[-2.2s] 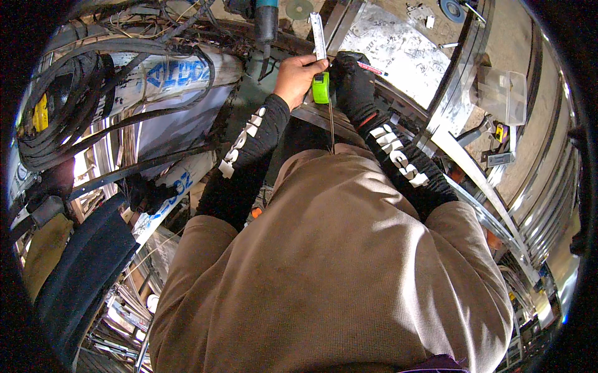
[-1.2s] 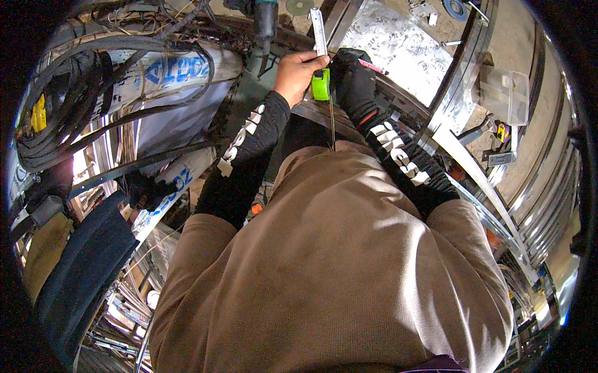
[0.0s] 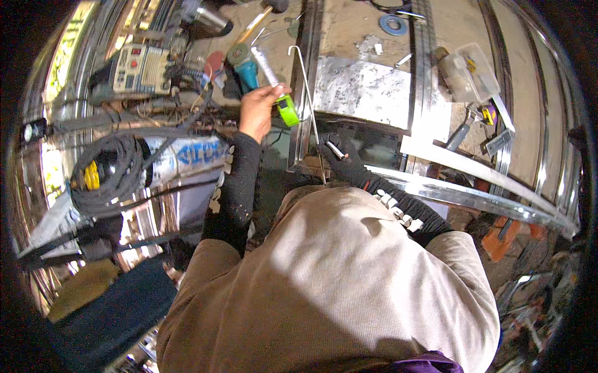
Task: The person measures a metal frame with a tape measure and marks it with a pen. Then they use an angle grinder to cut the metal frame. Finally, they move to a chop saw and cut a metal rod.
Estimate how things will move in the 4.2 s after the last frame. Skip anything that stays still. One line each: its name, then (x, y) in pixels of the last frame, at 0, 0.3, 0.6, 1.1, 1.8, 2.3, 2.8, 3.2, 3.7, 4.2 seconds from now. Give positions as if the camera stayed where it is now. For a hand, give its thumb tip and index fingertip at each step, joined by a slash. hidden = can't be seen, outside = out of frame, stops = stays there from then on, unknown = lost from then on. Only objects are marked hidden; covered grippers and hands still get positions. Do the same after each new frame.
green tape measure: (287, 110) (277, 63) (290, 26) (280, 45) stops
marker pen: (335, 150) (341, 147) (328, 155) (291, 149) (277, 89) (302, 90) (296, 97) (288, 111) (343, 70) (346, 12)
long thin bent metal rod: (311, 112) (332, 110) (335, 117) (292, 102) (265, 98) (266, 100) (262, 102) (272, 104) (260, 113) (229, 120)
left hand: (280, 88)/(283, 86) (277, 44)/(273, 44) (301, 33)/(294, 35) (290, 94)/(293, 102) (282, 106)/(282, 107) (285, 108)/(285, 105) (284, 112)/(281, 108) (289, 120)/(285, 119) (260, 117)/(266, 119) (227, 123)/(233, 125)
right hand: (323, 148)/(325, 147) (328, 142)/(330, 143) (319, 148)/(319, 146) (296, 146)/(296, 141) (296, 85)/(291, 78) (316, 74)/(299, 92) (300, 92)/(301, 90) (278, 115)/(282, 100) (326, 82)/(326, 74) (277, 88)/(289, 77)

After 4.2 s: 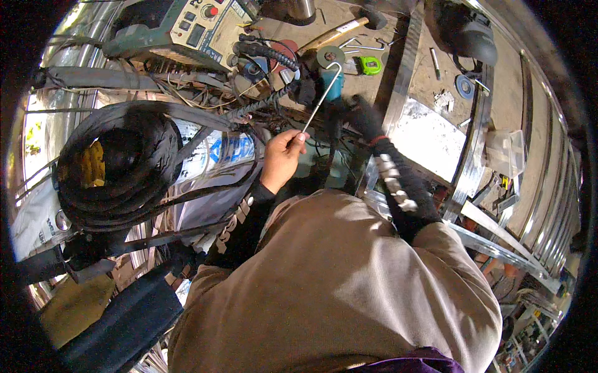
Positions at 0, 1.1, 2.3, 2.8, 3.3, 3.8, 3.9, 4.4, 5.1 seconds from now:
long thin bent metal rod: (304, 131) (383, 112) (364, 112) stops
teal angle grinder: (332, 86) (433, 194) hidden hidden hidden hidden hidden hidden hidden
left hand: (303, 135)/(306, 138) (386, 114)/(378, 114) (391, 113)/(384, 114) stops
right hand: (346, 106)/(359, 98) (451, 200)/(438, 184) unknown

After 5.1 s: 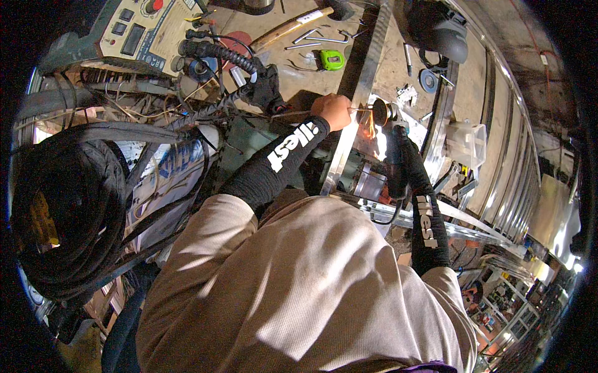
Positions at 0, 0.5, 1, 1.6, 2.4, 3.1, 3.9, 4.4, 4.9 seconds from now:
long thin bent metal rod: (322, 111) (323, 111) (323, 110) (324, 111) (330, 110) (334, 119) (330, 121) (338, 67) hidden
teal angle grinder: hidden hidden hidden hidden (391, 154) (389, 154) (384, 163) (384, 177) (379, 190)
left hand: (350, 112)/(346, 111) (350, 111)/(346, 111) (351, 111)/(346, 112) (350, 111)/(346, 111) (350, 112)/(343, 111) (344, 117)/(334, 113) (340, 116)/(326, 126) (348, 66)/(339, 65) (363, 84)/(369, 87)

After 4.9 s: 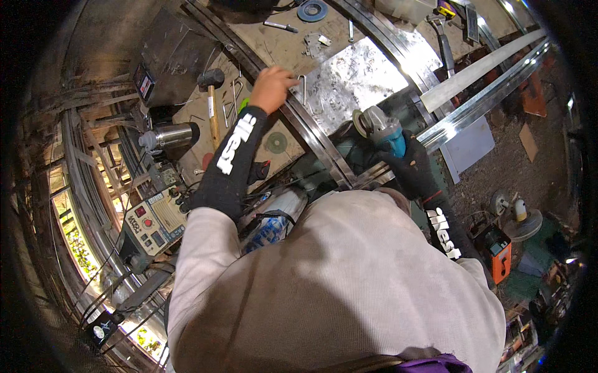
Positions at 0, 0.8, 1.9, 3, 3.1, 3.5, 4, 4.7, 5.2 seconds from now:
long thin bent metal rod: hidden hidden (238, 121) (238, 121) (238, 121) (238, 121) (238, 121) (225, 102) (179, 147)
teal angle grinder: (391, 138) (386, 127) (316, 203) (336, 223) (350, 204) (383, 172) (381, 121) (367, 110) (356, 101)
short J-shaped metal hook: (304, 90) (309, 89) (280, 149) (290, 155) (292, 153) (297, 111) (291, 70) stops
left hand: (286, 87)/(292, 81) (301, 94)/(303, 87) (285, 147)/(283, 144) (296, 152)/(299, 145) (297, 151)/(299, 144) (300, 108)/(298, 109) (277, 69)/(273, 67) (227, 96)/(225, 96) (167, 139)/(170, 141)
right hand: (384, 152)/(396, 136) (376, 141)/(376, 126) (352, 173)/(354, 142) (360, 188)/(366, 147) (366, 179)/(374, 143) (396, 165)/(403, 137) (392, 142)/(394, 121) (381, 132)/(380, 115) (373, 124)/(372, 117)

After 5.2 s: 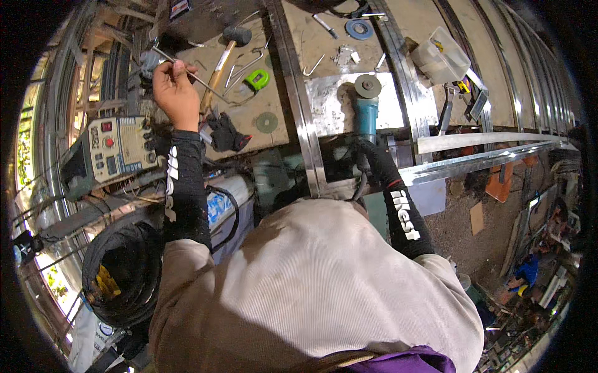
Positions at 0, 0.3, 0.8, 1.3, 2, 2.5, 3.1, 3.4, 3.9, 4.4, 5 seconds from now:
green tape measure: (257, 80) (257, 80) (257, 80) (257, 80) (257, 80) (257, 80) (257, 80) (257, 80) (244, 79) (282, 151) (265, 116)
marker pen: (324, 26) (324, 26) (324, 26) (324, 26) (324, 26) (336, 19) (352, 9) (353, 56) (349, 144) (294, 131) (312, 81)
long thin bent metal rod: (192, 75) (202, 134) (200, 170) (205, 177) (211, 179) (242, 184) (263, 121) (262, 118) (264, 120) (264, 120) (268, 117)
teal angle grinder: (366, 117) (365, 98) (372, 100) (368, 101) (364, 99) (355, 100) stops
left hand: (180, 63)/(179, 67) (192, 122)/(194, 123) (191, 163)/(195, 162) (197, 166)/(199, 166) (206, 169)/(210, 170) (239, 183)/(234, 181) (294, 112)/(293, 113) (283, 102)/(277, 91) (253, 93)/(245, 70) (285, 155)/(280, 131) (271, 115)/(266, 114)
right hand: (361, 144)/(360, 138) (364, 117)/(362, 118) (364, 121)/(374, 118) (365, 120)/(372, 117) (349, 126)/(357, 117) (321, 28)/(328, 24) (343, 22)/(341, 24) (361, 128)/(361, 123) (335, 155)/(333, 152) (293, 152)/(290, 144) (303, 95)/(310, 94)

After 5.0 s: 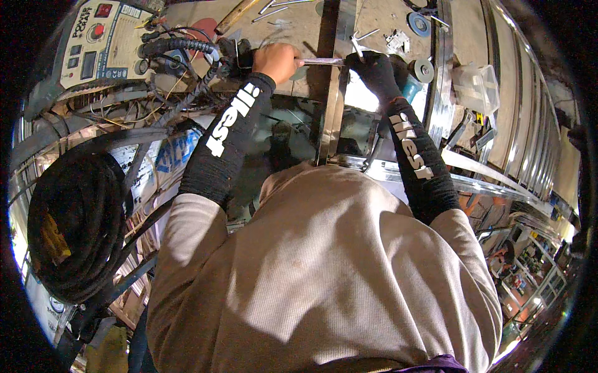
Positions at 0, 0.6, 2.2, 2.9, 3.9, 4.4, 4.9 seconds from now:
marker pen: (357, 48) (353, 49) (367, 71) (388, 77) (359, 94) stops
right hand: (347, 59)/(351, 60) (343, 59)/(351, 62) (347, 100)/(348, 85) (372, 85)/(366, 76) (346, 81)/(351, 80) stops

